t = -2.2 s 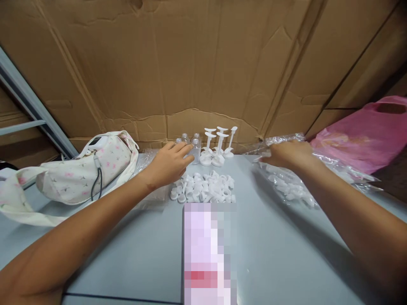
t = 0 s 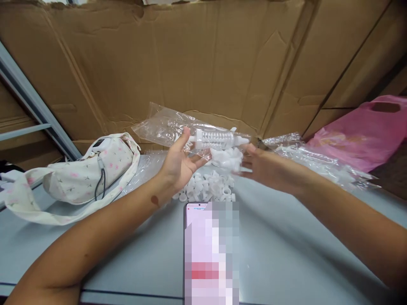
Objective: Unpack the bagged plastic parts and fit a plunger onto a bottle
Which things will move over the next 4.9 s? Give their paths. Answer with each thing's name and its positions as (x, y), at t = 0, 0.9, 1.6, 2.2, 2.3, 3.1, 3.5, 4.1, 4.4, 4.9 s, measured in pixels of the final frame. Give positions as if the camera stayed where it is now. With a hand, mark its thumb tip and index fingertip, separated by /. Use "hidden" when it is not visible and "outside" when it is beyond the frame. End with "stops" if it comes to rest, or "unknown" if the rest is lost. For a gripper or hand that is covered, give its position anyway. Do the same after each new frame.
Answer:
clear plastic bag: (197, 142) (231, 154) (224, 164) (229, 166) (235, 159) (257, 142) (255, 145) (258, 143) (262, 152) (248, 132)
clear ribbed syringe bottle with white plunger: (215, 138) (234, 154) (235, 161) (224, 163) (219, 161) (150, 151) (156, 166) (160, 164) stops
bunch of white plastic nozzles: (226, 159) (245, 172) (242, 179) (250, 180) (259, 178) (276, 161) (272, 163) (275, 159) (262, 156) (240, 152)
white plastic nozzle tip: (242, 141) (267, 152) (271, 157) (268, 163) (268, 165) (161, 135) (170, 152) hidden hidden hidden
left hand: (189, 126)/(197, 133) (175, 138)/(178, 138) (190, 172)/(200, 161) (184, 171)/(196, 149) (174, 164)/(182, 136) (144, 170)/(143, 166) (151, 179)/(147, 167) (174, 173)/(176, 155) (197, 164)/(195, 168) (198, 164)/(196, 167)
right hand: (243, 145)/(227, 144) (247, 163)/(244, 165) (245, 173)/(241, 166) (251, 177)/(250, 181) (260, 172)/(254, 165) (283, 157)/(276, 148) (276, 159)/(272, 149) (276, 156)/(266, 142) unknown

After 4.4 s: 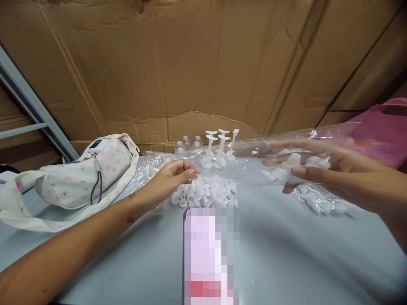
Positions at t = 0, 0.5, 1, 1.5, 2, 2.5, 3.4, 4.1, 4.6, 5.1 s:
clear plastic bag: (270, 159) (255, 137) (254, 138) (259, 140) (271, 135) (256, 162) (211, 233) (209, 241) (211, 245) (211, 246)
bunch of white plastic nozzles: (270, 163) (246, 159) (209, 179) (201, 182) (201, 182) (201, 182) hidden hidden hidden hidden
left hand: (198, 170)/(196, 174) (200, 169)/(197, 172) (195, 172)/(196, 173) (185, 177)/(187, 173) (186, 179)/(188, 175) (181, 172)/(183, 173) (198, 197)/(188, 198) (192, 185)/(184, 192) (192, 187)/(186, 193) (193, 191)/(191, 196)

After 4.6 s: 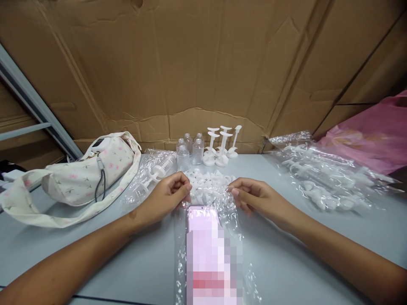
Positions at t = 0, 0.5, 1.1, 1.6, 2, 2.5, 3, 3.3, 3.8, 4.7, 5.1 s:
clear plastic bag: (213, 241) (213, 242) (218, 251) (237, 244) (234, 237) (224, 238) (221, 225) (221, 221) (210, 192) (219, 160) (235, 144)
left hand: (194, 184)/(188, 191) (195, 188)/(193, 193) (225, 200)/(217, 211) (205, 191)/(195, 203) (195, 181)/(183, 193) (197, 189)/(191, 202) (187, 177)/(183, 188) (200, 193)/(201, 204) (190, 181)/(196, 189) (194, 190)/(198, 183) (189, 200)/(200, 191)
right hand: (229, 190)/(232, 199) (230, 188)/(234, 197) (227, 202)/(235, 213) (237, 186)/(245, 196) (245, 180)/(252, 187) (243, 175)/(248, 183) (237, 186)/(239, 199) (234, 186)/(242, 200) (232, 200)/(237, 209) (230, 197)/(223, 198) (237, 181)/(231, 182)

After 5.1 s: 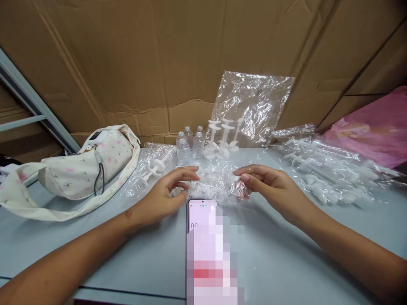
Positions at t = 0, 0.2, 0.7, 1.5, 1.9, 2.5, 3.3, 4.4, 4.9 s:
clear plastic bag: (238, 136) (241, 134) (249, 106) (218, 141) (211, 153) (160, 168) (150, 165) (149, 172) (152, 167)
clear ribbed syringe bottle with white plunger: (160, 165) (160, 165) (160, 165) (160, 165) (160, 165) (160, 165) (149, 172) hidden (225, 161)
white plastic nozzle tip: hidden hidden hidden hidden hidden hidden hidden (172, 110) (185, 172)
left hand: (189, 194)/(200, 184) (197, 198)/(208, 188) (199, 192)/(192, 162) (195, 180)/(196, 171) (195, 176)/(182, 152) (151, 176)/(147, 153) (136, 177)/(133, 154) (137, 180)/(133, 161) (160, 180)/(157, 159)
right hand: (239, 174)/(233, 176) (240, 178)/(234, 179) (240, 186)/(229, 184) (230, 186)/(223, 187) (230, 186)/(218, 180) (183, 181)/(169, 161) (151, 172)/(146, 169) (215, 156)/(186, 157) (260, 157)/(258, 153)

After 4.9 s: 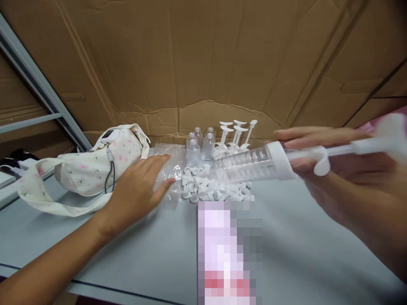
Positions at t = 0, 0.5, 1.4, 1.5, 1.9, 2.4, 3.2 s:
clear ribbed syringe bottle with white plunger: (264, 163) (261, 175) (275, 177) (269, 178) (270, 168) (278, 167) (283, 172)
white plastic nozzle tip: (205, 173) (209, 177) (215, 184) (215, 183) (217, 171) (219, 170) hidden
left hand: (173, 181)/(171, 158) (235, 173)/(216, 172) (229, 190)/(220, 181) (226, 186)/(220, 186) (222, 181)/(222, 165) (221, 166)/(213, 186) (214, 181)/(215, 166)
right hand: (295, 161)/(294, 156) (270, 165)/(262, 166) (290, 164)/(291, 171) (285, 166)/(288, 173) (285, 160)/(287, 166) (291, 160)/(295, 166) (293, 160)/(295, 163)

